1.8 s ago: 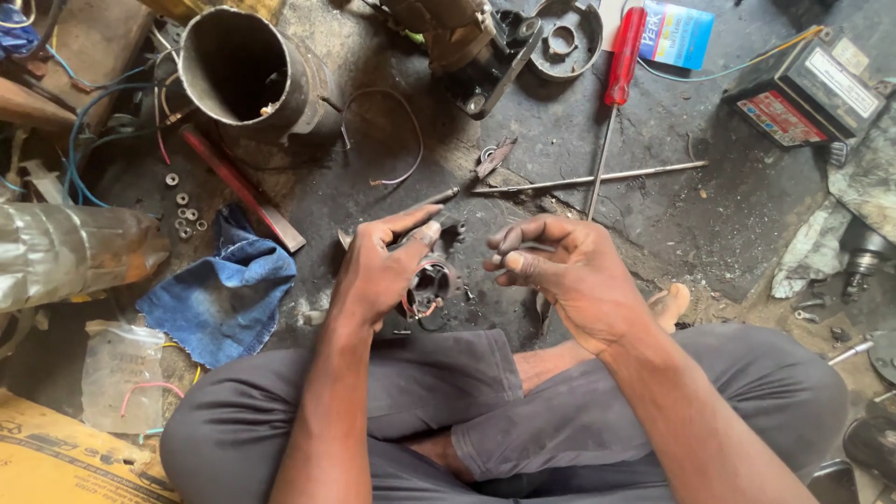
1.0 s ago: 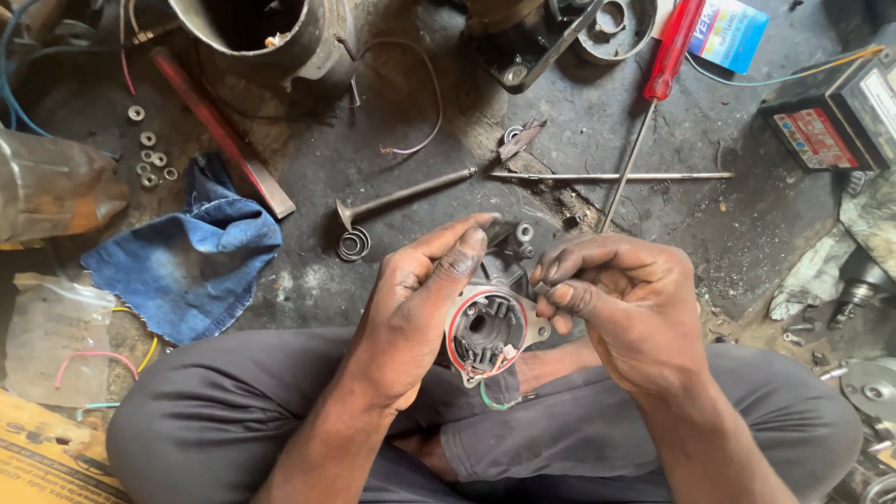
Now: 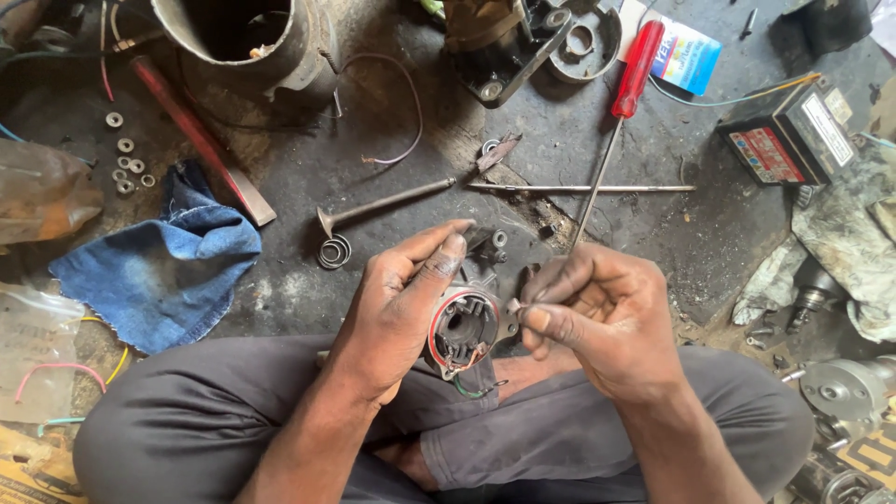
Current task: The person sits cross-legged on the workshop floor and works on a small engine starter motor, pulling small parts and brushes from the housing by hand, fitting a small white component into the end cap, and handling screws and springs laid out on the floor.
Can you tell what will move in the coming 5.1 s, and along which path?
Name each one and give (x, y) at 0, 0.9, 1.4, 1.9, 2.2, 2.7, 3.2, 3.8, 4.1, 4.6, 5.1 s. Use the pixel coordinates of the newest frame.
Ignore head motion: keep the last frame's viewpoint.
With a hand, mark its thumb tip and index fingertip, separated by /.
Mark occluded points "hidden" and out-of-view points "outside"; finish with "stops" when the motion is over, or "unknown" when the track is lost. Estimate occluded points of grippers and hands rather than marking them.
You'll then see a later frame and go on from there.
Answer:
starter motor end cap with red seal: (466, 314) (466, 321) (467, 327) (467, 329) (470, 327) (474, 328) (475, 330) (476, 328) (474, 325) (476, 326) (475, 308)
carbon brush with wire and terminal: (515, 308) (491, 311) (497, 315) (488, 330) (477, 331) (479, 331) (480, 333) (477, 332) (493, 332) (495, 340) (505, 335)
left hand: (458, 246)/(479, 231) (462, 257)/(478, 237) (462, 263)/(472, 239) (465, 265)/(471, 241) (467, 266)/(467, 242) (473, 268)/(467, 241) (474, 272)/(459, 244) (472, 269)/(459, 241) (466, 267)/(474, 240) (463, 266)/(475, 242) (490, 321)/(480, 233)
right hand: (534, 311)/(548, 307) (512, 317)/(501, 299) (516, 326)/(510, 305) (513, 339)/(496, 322) (501, 341)/(492, 328) (499, 336)/(501, 322) (501, 337)/(502, 320) (488, 342)/(499, 332) (493, 341)/(513, 318) (508, 343)/(504, 324) (520, 341)/(515, 317)

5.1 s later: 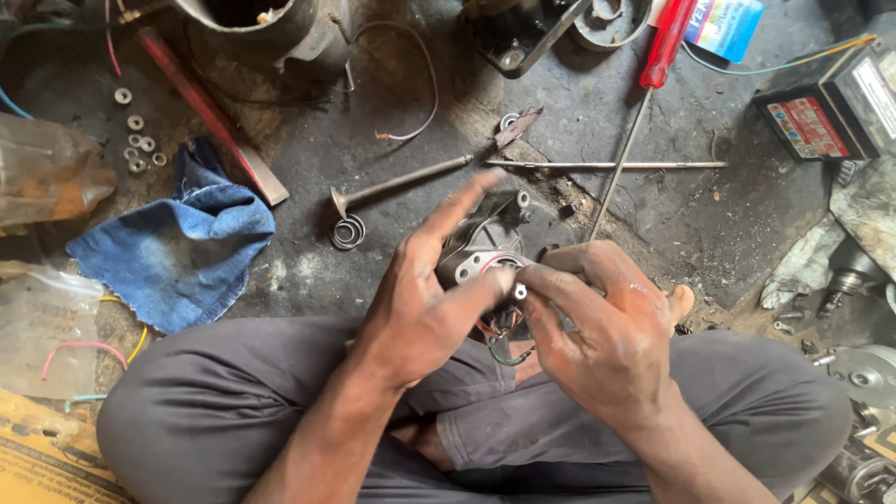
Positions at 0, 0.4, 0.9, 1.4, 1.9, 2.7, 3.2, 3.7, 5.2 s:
starter motor end cap with red seal: (486, 260) (499, 270) (502, 273) (499, 271) (502, 273) (500, 272) (499, 266) (512, 272) (505, 266)
carbon brush with wire and terminal: (518, 291) (529, 284) (531, 278) (524, 281) (523, 278) (511, 287) (511, 279) (517, 265) (516, 271)
left hand: (502, 273)/(492, 181) (502, 291)/(521, 196) (510, 301)/(525, 201) (514, 299)/(518, 198) (520, 301)/(514, 196) (521, 302)/(514, 194) (517, 293)/(516, 188) (509, 290)/(509, 189) (504, 290)/(500, 193)
right hand: (533, 298)/(528, 271) (537, 294)/(540, 270) (549, 288)/(541, 267) (544, 286)/(530, 261) (551, 277)/(536, 258) (541, 283)/(536, 268) (539, 281)/(536, 263) (542, 297)/(546, 238) (525, 293)/(519, 246)

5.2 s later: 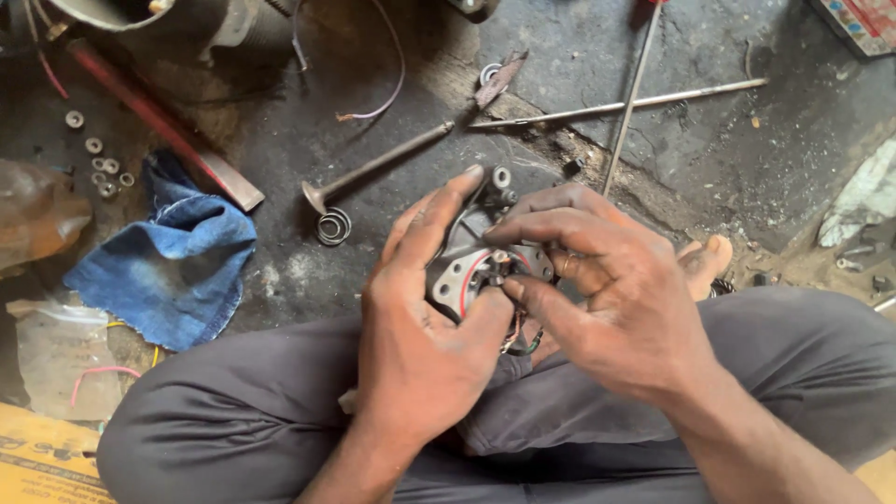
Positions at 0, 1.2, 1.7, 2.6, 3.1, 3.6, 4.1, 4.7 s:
starter motor end cap with red seal: (483, 260) (483, 265) (488, 265) (492, 262) (492, 263) (482, 250) (426, 209) (420, 211)
carbon brush with wire and terminal: (498, 263) (499, 244) (525, 277) (525, 267) (523, 276) (552, 283) (671, 253) (731, 221)
left hand: (488, 287)/(465, 174) (450, 315)/(461, 183) (463, 315)/(469, 187) (466, 313)/(471, 183) (461, 319)/(474, 186) (436, 306)/(446, 174) (433, 250)/(421, 160) (428, 243)/(420, 182)
right hand: (514, 287)/(497, 234) (514, 278)/(506, 213) (539, 287)/(534, 267) (528, 279)/(537, 256) (540, 273)/(539, 253) (560, 291)/(563, 270) (710, 267)/(723, 240) (767, 210)/(774, 193)

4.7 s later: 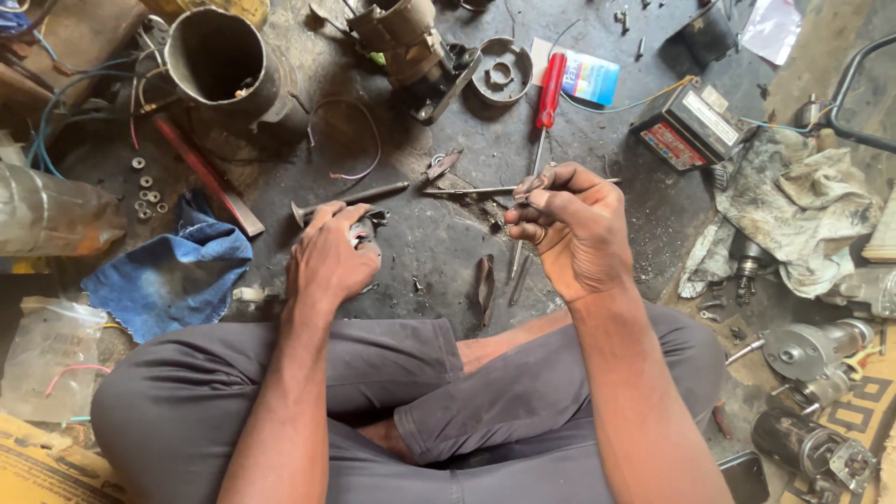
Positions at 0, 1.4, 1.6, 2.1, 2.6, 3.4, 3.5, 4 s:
starter motor end cap with red seal: (363, 234) (317, 237) stops
carbon brush with wire and terminal: (524, 202) (438, 214) hidden hidden hidden (414, 219) (409, 220) hidden
dark sandpaper strip: (483, 284) (445, 221) (440, 224) (439, 222) (436, 221) (435, 228) (437, 227) hidden
left hand: (362, 243)/(361, 204) (419, 232)/(413, 228) (411, 224)/(410, 223) (405, 233)/(411, 224) (397, 232)/(397, 226) (398, 233)/(398, 228) (398, 233)/(399, 228) (409, 160)/(389, 160)
right hand: (539, 195)/(540, 185) (440, 213)/(429, 203) (427, 218)/(417, 213) (413, 208)/(418, 201) (395, 216)/(389, 197) (410, 222)/(413, 209) (408, 220)/(410, 206) (397, 237)/(391, 219)

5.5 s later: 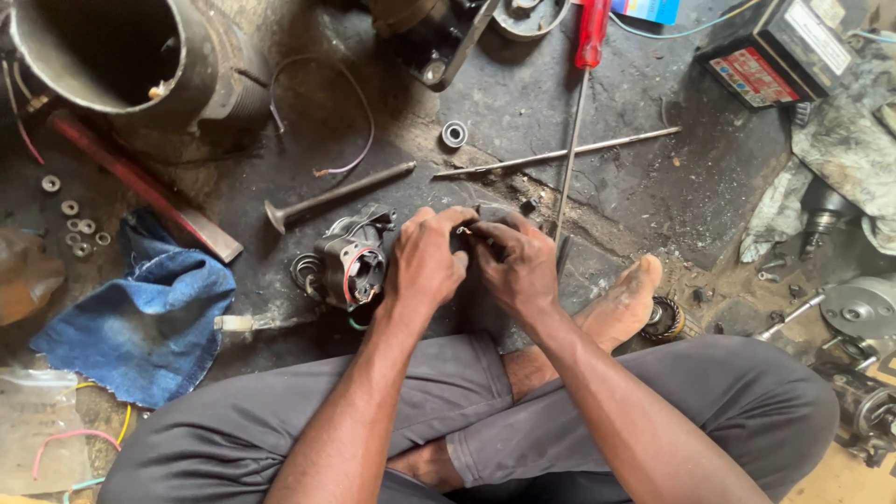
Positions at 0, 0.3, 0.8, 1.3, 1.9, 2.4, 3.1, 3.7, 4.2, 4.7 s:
carbon brush with wire and terminal: (463, 231) (464, 237) (471, 245) (478, 235) (481, 243) (479, 240) stops
left hand: (457, 253)/(468, 215) (464, 252)/(470, 213) (453, 245)/(474, 212) (457, 241)/(473, 209) (461, 239)/(480, 210) stops

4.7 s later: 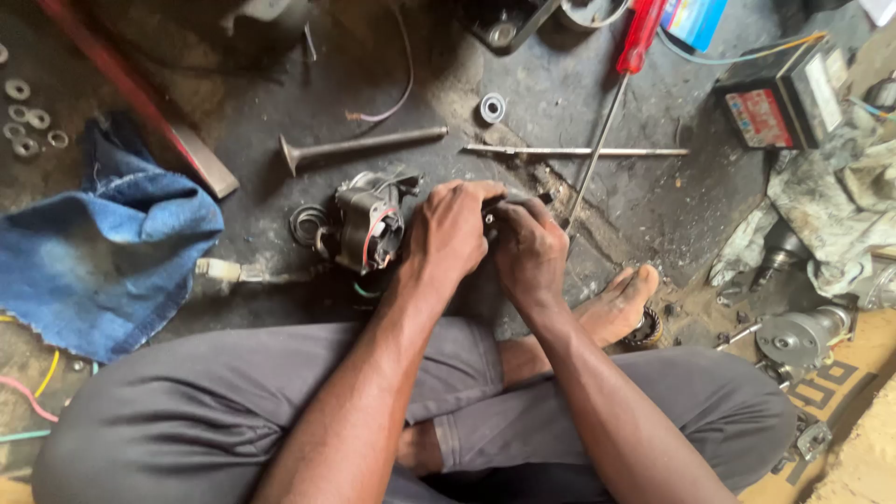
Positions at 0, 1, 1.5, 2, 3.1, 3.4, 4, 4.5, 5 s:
left hand: (472, 221)/(498, 189) (478, 217)/(501, 186) (472, 216)/(496, 187) (474, 216)/(499, 185) (471, 219)/(496, 190) (477, 204)/(498, 181) (481, 198)/(500, 173) (470, 214)/(497, 187) (477, 206)/(497, 185)
right hand: (503, 215)/(495, 200) (506, 216)/(489, 199) (503, 215)/(496, 202) (496, 225)/(490, 217) (500, 229)/(487, 215) (501, 220)/(492, 206) (504, 218)/(492, 202) stops

